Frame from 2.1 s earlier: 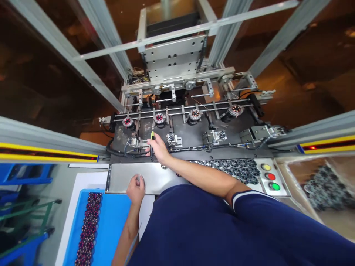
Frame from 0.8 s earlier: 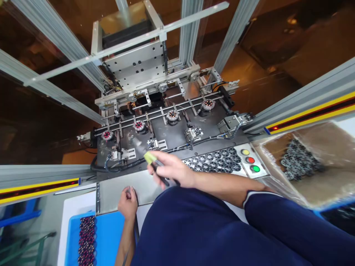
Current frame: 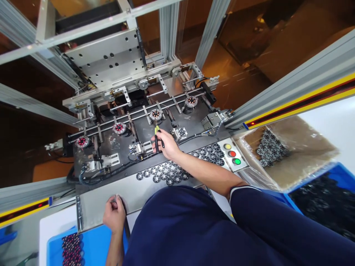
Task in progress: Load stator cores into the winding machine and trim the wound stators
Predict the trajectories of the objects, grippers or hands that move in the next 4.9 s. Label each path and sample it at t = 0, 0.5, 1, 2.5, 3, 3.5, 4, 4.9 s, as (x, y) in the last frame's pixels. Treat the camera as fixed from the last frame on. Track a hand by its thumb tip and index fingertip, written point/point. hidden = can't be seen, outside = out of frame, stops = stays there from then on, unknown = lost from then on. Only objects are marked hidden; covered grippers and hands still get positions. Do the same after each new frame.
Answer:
green-handled wire cutters: (158, 137) (184, 150) (196, 122) (140, 189) stops
red wire-wound stator: (83, 141) (83, 141) (83, 141) (83, 141) (84, 144) (88, 143) (87, 141) (108, 205)
red wire-wound stator: (119, 128) (119, 128) (119, 128) (119, 128) (119, 129) (121, 128) (117, 126) (118, 197)
left hand: (117, 196)/(114, 195) (117, 196)/(114, 195) (118, 196)/(114, 195) (114, 205)/(116, 202) (86, 148)/(84, 141) (91, 148)/(90, 143) (89, 140)/(87, 135) (114, 203)/(110, 199)
right hand: (154, 130)/(154, 130) (190, 152)/(175, 143) (198, 116)/(195, 118) (141, 191)/(135, 182) (124, 132)/(118, 129) (125, 132)/(121, 130) (116, 132)/(119, 131) (118, 212)/(114, 207)

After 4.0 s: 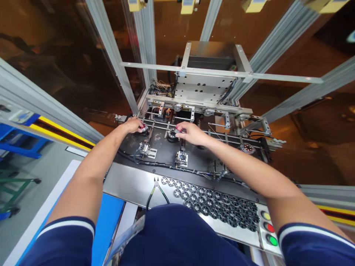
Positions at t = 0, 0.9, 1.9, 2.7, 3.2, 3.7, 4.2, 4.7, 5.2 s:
red wire-wound stator: (143, 127) (129, 183) stops
red wire-wound stator: (179, 131) (138, 183) stops
copper wire-wound stator: (207, 140) (207, 140) (205, 139) (200, 138) (138, 167) (127, 193) (128, 190) stops
copper wire-wound stator: (247, 149) (247, 149) (247, 147) (245, 146) (211, 161) (175, 177) (138, 193) stops
bare black stator core: hidden hidden hidden hidden hidden hidden (175, 192) (175, 198) (157, 213)
left hand: (145, 127)/(145, 122) (134, 186)/(132, 180) (201, 143)/(205, 139) (205, 143)/(202, 141) (143, 176)/(141, 171) (129, 197)/(130, 195) (127, 200)/(126, 193) (140, 205)/(140, 198) (150, 212)/(158, 191)
right hand: (176, 135)/(178, 136) (134, 196)/(132, 189) (254, 153)/(247, 148) (244, 152)/(243, 148) unknown

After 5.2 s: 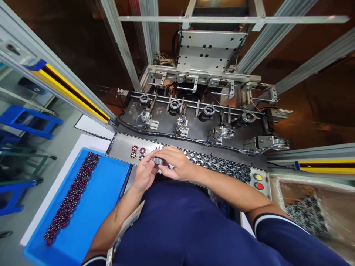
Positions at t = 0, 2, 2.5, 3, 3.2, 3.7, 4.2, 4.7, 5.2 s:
bare black stator core: (158, 160) (144, 98) stops
bare black stator core: hidden (126, 153) (127, 154) (127, 153) (126, 153) (142, 152) (163, 151) (169, 158) (173, 123)
left hand: (152, 158)/(159, 148) (130, 149)/(123, 144) (130, 149)/(123, 145) (130, 149)/(124, 145) (131, 149)/(125, 144) (163, 153)/(163, 149) (167, 152)/(166, 149) (168, 160)/(166, 154) (166, 152)/(163, 140)
right hand: (158, 166)/(151, 156) (138, 93)/(145, 97) (144, 100)/(146, 101) (147, 97)/(146, 98) (153, 101)/(147, 100) (147, 97)/(139, 91) (178, 158)/(172, 147) (175, 158)/(168, 157) (175, 128)/(177, 134)

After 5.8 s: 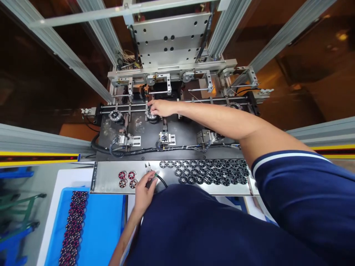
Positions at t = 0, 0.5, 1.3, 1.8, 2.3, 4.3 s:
bare black stator core: (149, 183) (151, 181) (152, 187) (153, 195) (173, 199) (189, 110)
left hand: (156, 178)/(155, 172) (157, 176)/(157, 170) (163, 167)/(163, 168) (153, 210)/(146, 192) (174, 207)/(172, 195) (155, 198)/(151, 187)
right hand: (151, 113)/(153, 116) (152, 113)/(151, 114) (162, 116)/(152, 115) (160, 212)/(144, 202) (184, 207)/(183, 215) (202, 111)/(191, 113)

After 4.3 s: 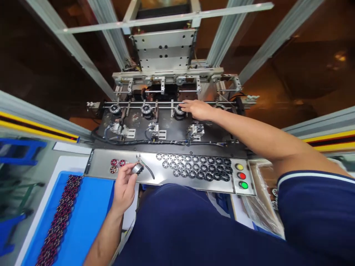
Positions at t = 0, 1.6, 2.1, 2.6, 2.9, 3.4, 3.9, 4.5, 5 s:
bare black stator core: (137, 169) hidden (218, 109) stops
left hand: (135, 172)/(134, 165) (134, 158)/(126, 146) (131, 156)/(120, 145) (125, 159)/(114, 147) (126, 160)/(115, 149) (122, 167)/(115, 158) (121, 166)/(118, 159) (106, 120)/(106, 110) (113, 114)/(114, 104)

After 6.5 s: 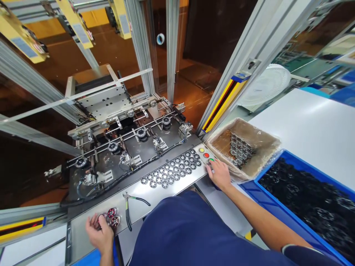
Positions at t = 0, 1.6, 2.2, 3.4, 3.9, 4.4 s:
left hand: (102, 214)/(89, 214) (101, 215)/(96, 214) (97, 218)/(93, 216) stops

